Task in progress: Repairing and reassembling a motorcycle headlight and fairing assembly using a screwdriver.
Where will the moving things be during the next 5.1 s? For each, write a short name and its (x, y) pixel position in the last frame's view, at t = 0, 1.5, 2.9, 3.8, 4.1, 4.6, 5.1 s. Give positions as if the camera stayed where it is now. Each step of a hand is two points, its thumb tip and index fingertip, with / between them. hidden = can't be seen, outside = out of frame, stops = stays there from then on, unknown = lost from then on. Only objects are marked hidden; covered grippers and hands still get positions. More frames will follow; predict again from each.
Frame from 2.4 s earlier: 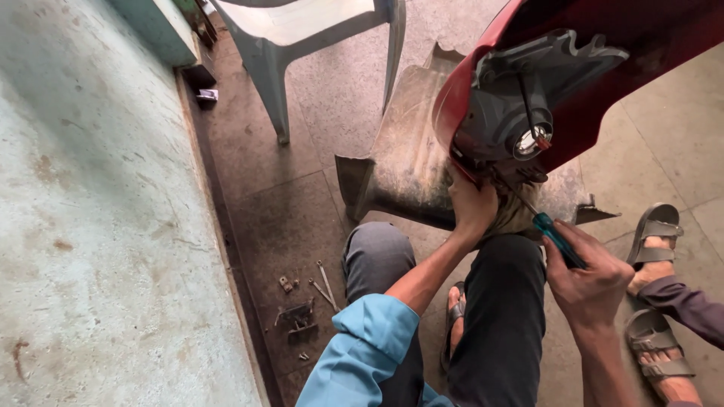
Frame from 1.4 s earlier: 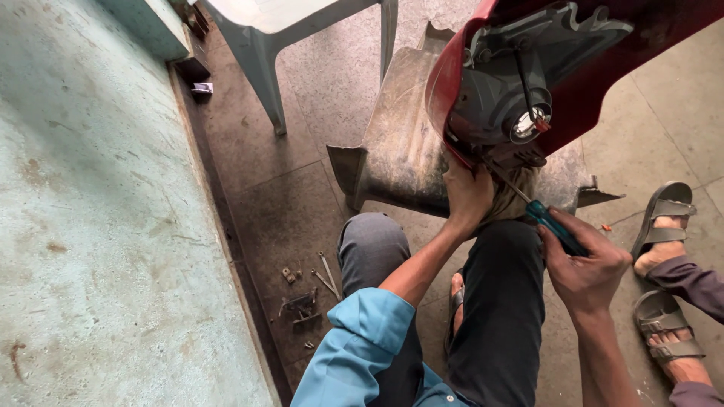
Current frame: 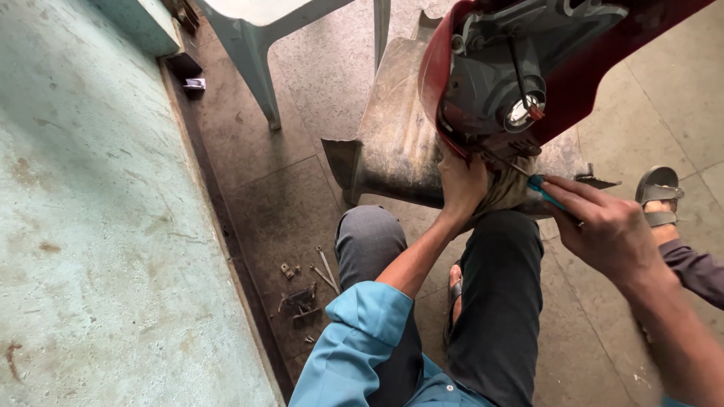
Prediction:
red motorcycle headlight fairing assembly: (532, 54) (532, 64) (522, 71) (525, 67) (524, 48) (538, 47) (539, 56)
teal-handled screwdriver: (532, 180) (538, 171) (534, 160) (530, 170) (536, 170) (544, 179) (544, 175)
left hand: (473, 150)/(446, 126) (472, 133)/(439, 107) (447, 111)/(431, 83) (443, 102)/(428, 70) (446, 102)/(426, 69) (437, 96)/(417, 54) (519, 146)/(516, 121)
right hand: (551, 204)/(546, 185) (548, 190)/(550, 166) (558, 186)/(561, 158) (538, 175)/(538, 161) (548, 175)/(548, 169) (550, 191)/(559, 173) (547, 191)/(554, 171)

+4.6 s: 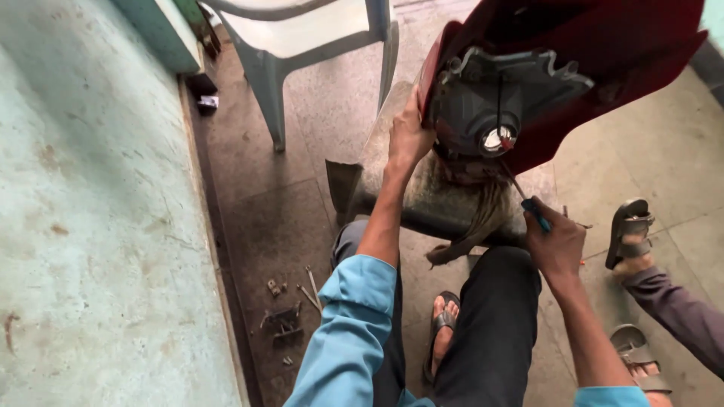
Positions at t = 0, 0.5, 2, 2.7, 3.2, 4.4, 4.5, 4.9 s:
red motorcycle headlight fairing assembly: (520, 81) (521, 89) (508, 83) (505, 85) (510, 82) (551, 79) (549, 68) (485, 87)
teal-handled screwdriver: (525, 200) (525, 196) (527, 187) (531, 176) (574, 221) (639, 119) (637, 98) outside
left hand: (430, 120)/(413, 81) (502, 168)/(500, 145) (509, 171)/(495, 165) (513, 171)/(495, 169) (505, 174)/(500, 155) (471, 88)/(471, 39) (474, 115)/(471, 41) (473, 206)/(429, 154)
right hand: (530, 212)/(539, 196) (527, 210)/(533, 192) (530, 202)/(532, 184) (533, 181)/(533, 178) (559, 218)/(558, 211) (566, 133)/(584, 142) (568, 123)/(584, 131) (564, 30)/(567, 31)

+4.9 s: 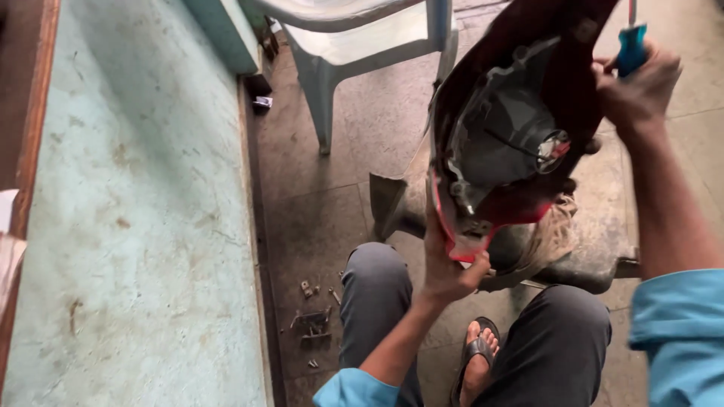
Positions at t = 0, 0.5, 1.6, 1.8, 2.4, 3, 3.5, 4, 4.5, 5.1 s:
red motorcycle headlight fairing assembly: (511, 127) (494, 163) (501, 171) (502, 172) (493, 173) stops
teal-handled screwdriver: (632, 32) (581, 189) (602, 279) (583, 276) (568, 277) (560, 277) (560, 274) (563, 274) (563, 274) (560, 262)
left hand: (482, 252)/(443, 192) (498, 273)/(498, 265) (509, 236)/(508, 225) (511, 238)/(509, 229) (534, 238)/(510, 233) (513, 240)/(513, 244) (517, 241)/(514, 245) (522, 241)/(519, 242) (531, 244)/(520, 242) (530, 244)/(523, 240)
right hand: (607, 72)/(610, 74) (533, 229)/(550, 238) (594, 306)/(620, 299) (586, 308)/(606, 293) (576, 306)/(589, 289) (569, 306)/(580, 288) (571, 305)/(583, 287) (573, 302)/(584, 281) (574, 301)/(584, 281) (596, 299)/(586, 267)

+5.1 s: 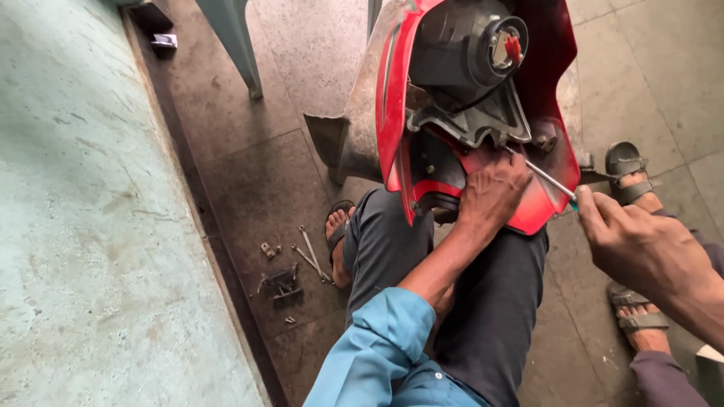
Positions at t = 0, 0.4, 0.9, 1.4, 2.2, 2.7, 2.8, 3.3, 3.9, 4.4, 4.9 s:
teal-handled screwdriver: (560, 188) (575, 196) (568, 185) (570, 185) (556, 181) (563, 190) (566, 192) (571, 191) (565, 191) (569, 186) (575, 176)
left hand: (522, 172)/(514, 169) (543, 183)/(531, 162) (547, 185)/(529, 148) (542, 183)/(529, 146) (543, 186)/(524, 160) (542, 181)/(535, 158) (544, 181)/(536, 161) (544, 184)/(534, 163) (544, 187)/(534, 162) (545, 182)/(530, 158) (541, 185)/(538, 135)
right hand: (601, 222)/(589, 189) (608, 229)/(604, 199) (601, 219)/(582, 181) (592, 199)/(589, 181) (601, 218)/(573, 174) (600, 234)/(586, 191) (600, 237)/(590, 195) (590, 236)/(589, 185) (582, 219)/(583, 189) (599, 222)/(598, 196) (596, 208)/(582, 176)

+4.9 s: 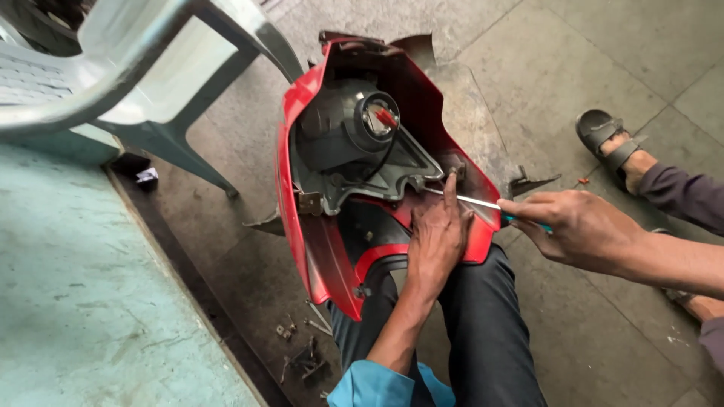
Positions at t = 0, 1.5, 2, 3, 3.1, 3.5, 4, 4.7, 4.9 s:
red motorcycle headlight fairing assembly: (379, 164) (392, 151) (377, 186) (351, 186) (353, 188) (344, 189) (347, 184) stops
teal-handled screwdriver: (489, 205) (447, 162) (428, 178) (415, 251) (408, 260) (410, 291) (439, 307) (433, 311) (430, 311)
left hand: (471, 213)/(447, 171) (445, 294)/(403, 275) (350, 241)/(281, 194) (385, 284)/(345, 252) (374, 282)/(347, 252) (338, 268)/(333, 246) (370, 274)/(351, 265) (380, 275)/(354, 265) (379, 274)/(355, 266)
right hand: (520, 230)/(495, 202) (453, 194)/(464, 164) (441, 205)/(448, 173) (432, 286)/(433, 255) (426, 293)/(427, 262) (429, 321)/(426, 290) (466, 334)/(462, 303) (457, 336)/(451, 309) (455, 337)/(449, 309)

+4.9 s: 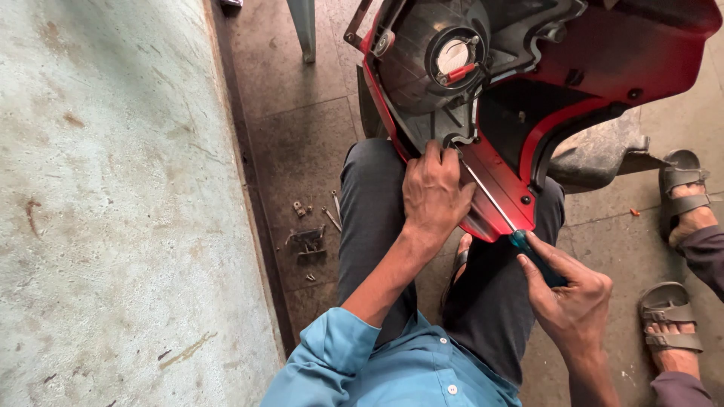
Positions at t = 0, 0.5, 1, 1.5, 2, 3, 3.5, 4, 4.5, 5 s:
red motorcycle headlight fairing assembly: (500, 81) (499, 83) (502, 75) (501, 80) (497, 78) (500, 76) (490, 80) (509, 67) (524, 74) (537, 67)
teal-handled screwdriver: (511, 227) (512, 215) (522, 191) (519, 191) (509, 199) (523, 179) (509, 180) (519, 183) (521, 138) (535, 113)
left hand: (465, 185)/(453, 163) (469, 183)/(455, 166) (506, 234)/(483, 212) (476, 208)/(477, 209) (476, 208)/(475, 211) (485, 201)/(479, 209) (481, 202)/(478, 208) (480, 204)/(482, 209) (521, 216)/(527, 212) (554, 242)/(567, 236)
right hand: (524, 258)/(532, 231) (535, 257)/(529, 225) (545, 231)/(537, 188) (539, 226)/(536, 192) (522, 216)/(526, 207) (571, 223)/(527, 187) (548, 228)/(523, 189) (531, 213)/(530, 190) (530, 177)/(548, 138) (538, 155)/(546, 116)

